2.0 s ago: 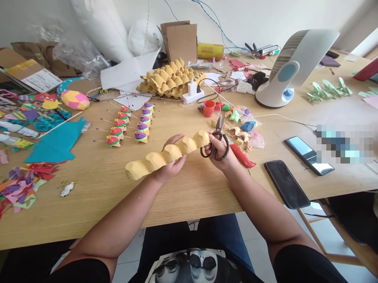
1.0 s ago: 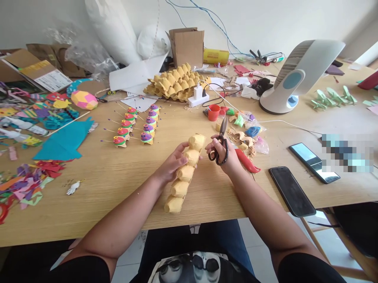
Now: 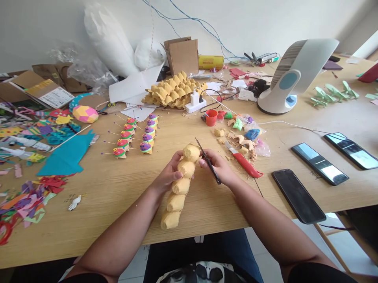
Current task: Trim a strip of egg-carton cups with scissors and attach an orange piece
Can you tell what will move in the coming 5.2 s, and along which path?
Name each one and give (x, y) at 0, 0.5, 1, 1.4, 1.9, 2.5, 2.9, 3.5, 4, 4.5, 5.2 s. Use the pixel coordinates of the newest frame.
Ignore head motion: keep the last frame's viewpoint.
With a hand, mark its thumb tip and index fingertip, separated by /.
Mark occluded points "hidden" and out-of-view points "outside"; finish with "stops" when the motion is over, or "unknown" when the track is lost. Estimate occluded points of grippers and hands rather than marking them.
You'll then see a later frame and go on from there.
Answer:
yellow egg-carton strip: (181, 186) (180, 185) (177, 183) (170, 184) (168, 189) (167, 189) (169, 186) (169, 189) (168, 190) (172, 186) (179, 192)
black-handled scissors: (207, 160) (207, 160) (208, 158) (206, 160) (207, 164) (209, 163) (209, 161) (209, 163) (209, 164) (212, 155) (216, 169)
left hand: (183, 173)/(189, 155) (183, 170)/(189, 154) (181, 165)/(188, 153) (174, 164)/(190, 157) (172, 172)/(191, 161) (172, 173)/(191, 164) (173, 170)/(189, 161) (175, 174)/(190, 162) (174, 174)/(190, 163) (179, 171)/(190, 156) (189, 175)/(197, 166)
right hand: (196, 162)/(198, 159) (195, 162)/(201, 161) (196, 159)/(204, 161) (196, 162)/(199, 159) (197, 167)/(198, 159) (198, 168)/(201, 161) (198, 163)/(203, 161) (198, 169)/(202, 164) (199, 169)/(204, 165) (200, 156)/(207, 159) (205, 172)/(208, 170)

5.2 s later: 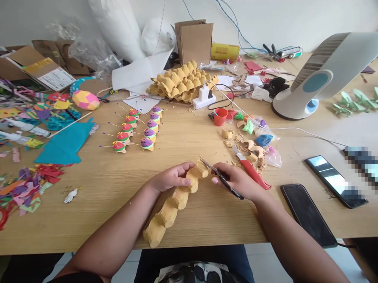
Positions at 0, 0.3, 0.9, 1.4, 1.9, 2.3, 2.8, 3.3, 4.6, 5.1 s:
yellow egg-carton strip: (178, 200) (177, 203) (174, 207) (173, 208) (174, 208) (177, 208) (176, 211) (175, 211) (172, 202) (174, 198)
black-handled scissors: (221, 177) (215, 178) (212, 181) (214, 183) (217, 178) (216, 183) (217, 182) (216, 181) (219, 178) (216, 180)
left hand: (191, 182)/(200, 172) (192, 175)/(195, 176) (189, 181)/(194, 178) (189, 183)/(193, 181) (193, 182)/(196, 179) (198, 184)/(198, 182) (198, 184)/(197, 183) (198, 184)/(197, 182) (187, 171)/(194, 172) (188, 166)/(197, 164)
right hand: (209, 180)/(212, 176) (206, 182)/(209, 175) (202, 186)/(206, 178) (203, 187)/(211, 185) (206, 181)/(212, 180) (206, 185)/(209, 180) (206, 190)/(210, 181) (204, 188)/(213, 184) (208, 183)/(209, 175) (214, 176)/(206, 184)

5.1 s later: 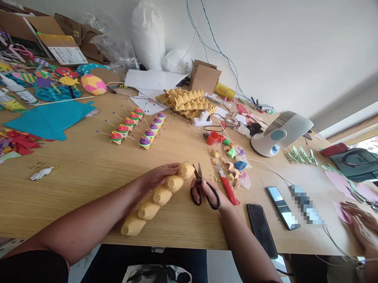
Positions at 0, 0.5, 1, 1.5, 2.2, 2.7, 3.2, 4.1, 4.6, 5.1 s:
yellow egg-carton strip: (161, 196) (164, 197) (169, 199) (168, 199) (170, 201) (168, 200) (162, 198) (159, 201) (158, 202) (161, 201)
left hand: (181, 170)/(188, 170) (183, 171)/(190, 175) (183, 173)/(190, 173) (183, 172)/(189, 173) (183, 173)/(190, 176) (183, 173)/(190, 175) (180, 170)/(186, 173) (181, 177)/(185, 181) (180, 178)/(183, 180) (186, 178)/(191, 174)
right hand: (201, 182)/(191, 189) (201, 179)/(187, 188) (200, 178)/(189, 199) (202, 179)/(186, 194) (201, 179)/(190, 196) (197, 181)/(189, 187) (196, 183)/(193, 186) (190, 189)/(194, 182) (191, 189)/(198, 189) (193, 186)/(196, 182)

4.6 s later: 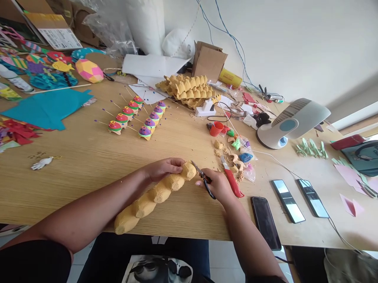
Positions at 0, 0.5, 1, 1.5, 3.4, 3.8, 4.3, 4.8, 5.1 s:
yellow egg-carton strip: (159, 193) (163, 193) (161, 198) (161, 201) (165, 191) (162, 187) (169, 178) (174, 175) (177, 176)
black-handled scissors: (205, 180) (207, 176) (209, 180) (207, 180) (206, 178) (205, 176) (208, 171) (213, 168) (212, 170)
left hand: (183, 170)/(185, 172) (189, 170)/(194, 165) (187, 179)/(195, 171) (189, 181)/(195, 177) (186, 163)/(190, 167) (185, 155)/(186, 165) (180, 159)/(189, 153) stops
right hand: (193, 181)/(201, 181) (196, 178)/(199, 173) (199, 181)/(202, 185) (200, 182)/(206, 188) (197, 178)/(202, 183) (198, 178)/(200, 183) (199, 175)/(202, 171) (201, 170)/(206, 162) (198, 174)/(203, 166)

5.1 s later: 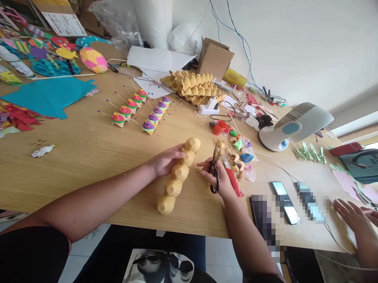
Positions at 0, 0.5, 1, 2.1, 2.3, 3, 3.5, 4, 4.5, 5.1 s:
yellow egg-carton strip: (180, 171) (192, 178) (189, 159) (189, 154) (191, 153) (189, 154) stops
black-handled scissors: (214, 167) (216, 166) (217, 164) (205, 168) (206, 168) (205, 165) stops
left hand: (186, 155)/(192, 147) (195, 162)/(200, 159) (190, 157)/(194, 150) (186, 155)/(193, 143) (187, 156)/(192, 143) (189, 155)/(190, 144) (189, 155)/(189, 145) (188, 154)/(190, 145) (187, 153)/(192, 147) (186, 152)/(191, 146)
right hand: (201, 171)/(206, 164) (202, 168)/(208, 162) (207, 165)/(213, 155) (202, 173)/(200, 166) (203, 171)/(201, 166) (205, 170)/(202, 160) (205, 170)/(202, 160) stops

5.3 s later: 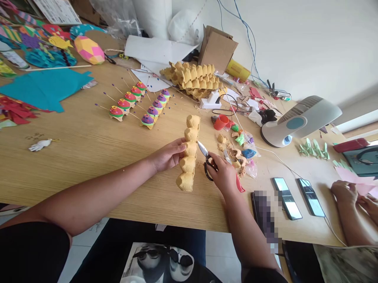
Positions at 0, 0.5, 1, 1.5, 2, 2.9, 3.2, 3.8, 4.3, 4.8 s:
left hand: (187, 146)/(192, 141) (187, 145)/(194, 142) (188, 146)/(193, 145) (190, 146)/(193, 146) (190, 146)/(192, 146) (188, 149)/(194, 145) (187, 149)/(193, 145) (184, 151)/(192, 148) (189, 155)/(194, 146) (190, 156)/(193, 146)
right hand: (208, 164)/(206, 154) (207, 166)/(205, 155) (204, 167)/(203, 160) (199, 166)/(201, 165) (198, 165)/(201, 164) (204, 166)/(206, 161) (203, 165)/(206, 161) (206, 161)/(210, 159) (205, 162)/(210, 159) (203, 165)/(207, 162)

